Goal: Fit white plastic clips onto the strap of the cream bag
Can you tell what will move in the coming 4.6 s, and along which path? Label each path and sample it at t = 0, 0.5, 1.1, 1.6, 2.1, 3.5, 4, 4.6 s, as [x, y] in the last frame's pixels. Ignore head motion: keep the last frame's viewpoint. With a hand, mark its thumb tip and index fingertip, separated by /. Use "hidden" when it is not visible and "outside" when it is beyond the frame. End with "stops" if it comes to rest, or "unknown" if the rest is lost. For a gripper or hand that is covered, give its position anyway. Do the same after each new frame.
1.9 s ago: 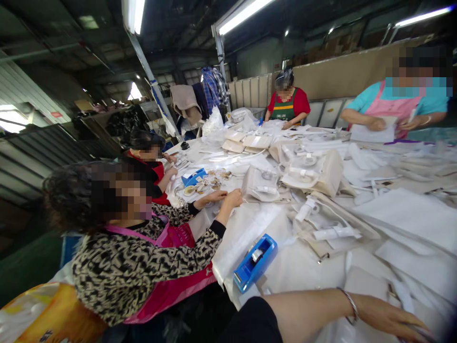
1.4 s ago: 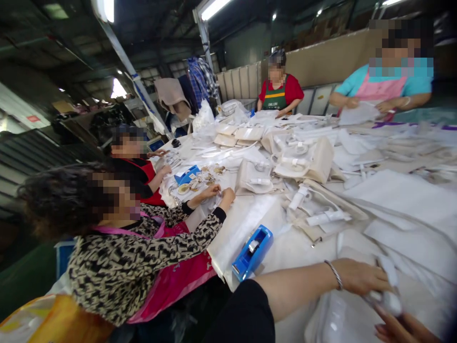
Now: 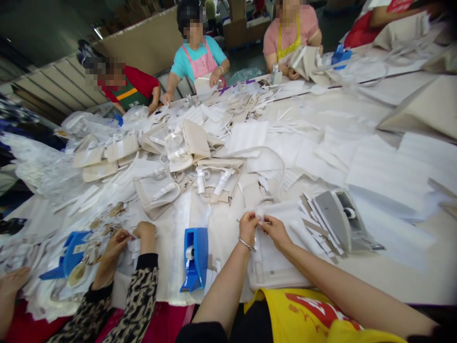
white foam sleeve: [257, 234] [253, 234] [259, 239] [265, 241] stops
small beige strip: hidden hidden hidden hidden hidden hidden [348, 227] [321, 223]
left hand: [261, 218]/[257, 216] [254, 236]/[250, 238] [260, 242]/[257, 234] [269, 240]/[265, 232] [272, 239]/[270, 235] [267, 236]/[266, 236] stops
right hand: [260, 222]/[259, 220] [260, 224]/[260, 223] [263, 234]/[261, 232] [268, 238]/[270, 245] [273, 241]/[271, 244] [335, 217]/[333, 215] [355, 241]/[347, 234] [330, 230]/[326, 239]

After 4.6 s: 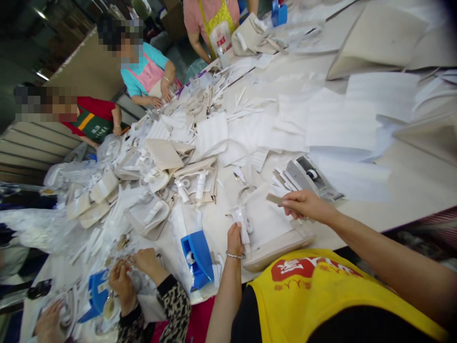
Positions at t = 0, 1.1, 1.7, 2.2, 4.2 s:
small beige strip: [276, 199] [251, 225] [248, 228] hidden hidden
right hand: [283, 203]/[283, 211] [244, 223]/[244, 223] [247, 227]/[248, 225] [245, 225]/[247, 228] [243, 227]/[249, 231]

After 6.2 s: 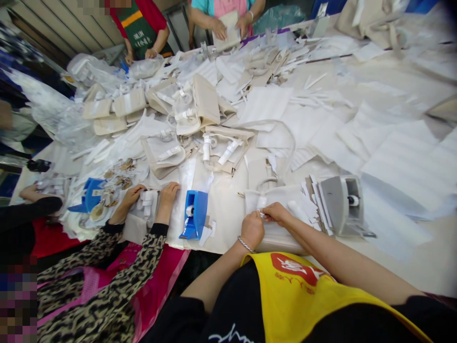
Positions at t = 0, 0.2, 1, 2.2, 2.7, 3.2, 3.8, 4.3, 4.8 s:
piece of clear tape: hidden hidden hidden hidden [364, 219] [377, 240] [294, 222] [258, 212] hidden
right hand: [259, 211]/[263, 214] [257, 209]/[262, 214] [258, 207]/[260, 214] [282, 209]/[282, 207] [367, 216]/[366, 219] [381, 246]/[377, 247] [299, 221]/[298, 224] [260, 212]/[263, 215] [262, 215]/[269, 222]

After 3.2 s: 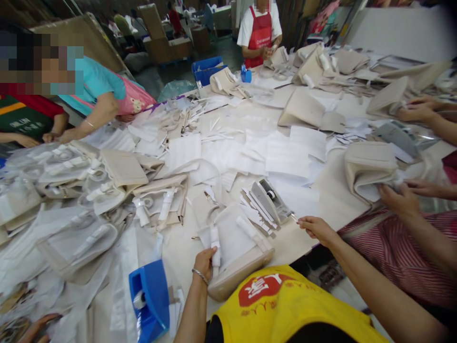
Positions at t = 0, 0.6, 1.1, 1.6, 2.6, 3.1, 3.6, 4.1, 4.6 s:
white foam sleeve: [215, 246] [213, 250] [211, 247] [215, 246] [210, 253] stops
piece of clear tape: [294, 218] [238, 243] [214, 250] hidden hidden hidden hidden hidden hidden
left hand: [217, 249]/[215, 253] [218, 251]/[215, 257] [221, 252]/[217, 262] [223, 252]/[220, 255] [210, 254]/[210, 260] [212, 255]/[211, 261] [207, 255]/[212, 256] stops
right hand: [297, 221]/[297, 223] [241, 240]/[243, 243] [215, 249]/[219, 251] [219, 251]/[227, 254] [207, 248]/[215, 237] unknown

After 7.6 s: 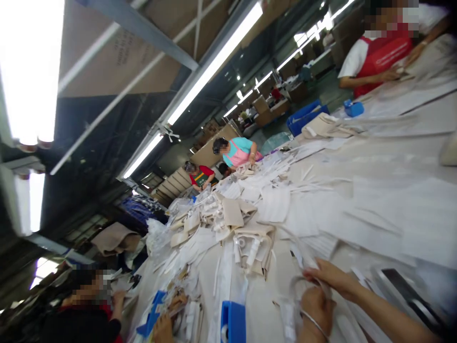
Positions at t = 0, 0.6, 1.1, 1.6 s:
wrapped cream bag strap: [306, 255] [334, 243] [327, 337] [302, 325]
left hand: [332, 306]/[329, 301] [332, 296]/[336, 300] outside/[322, 306] outside
right hand: [307, 266]/[304, 266] [329, 262]/[312, 258] unknown

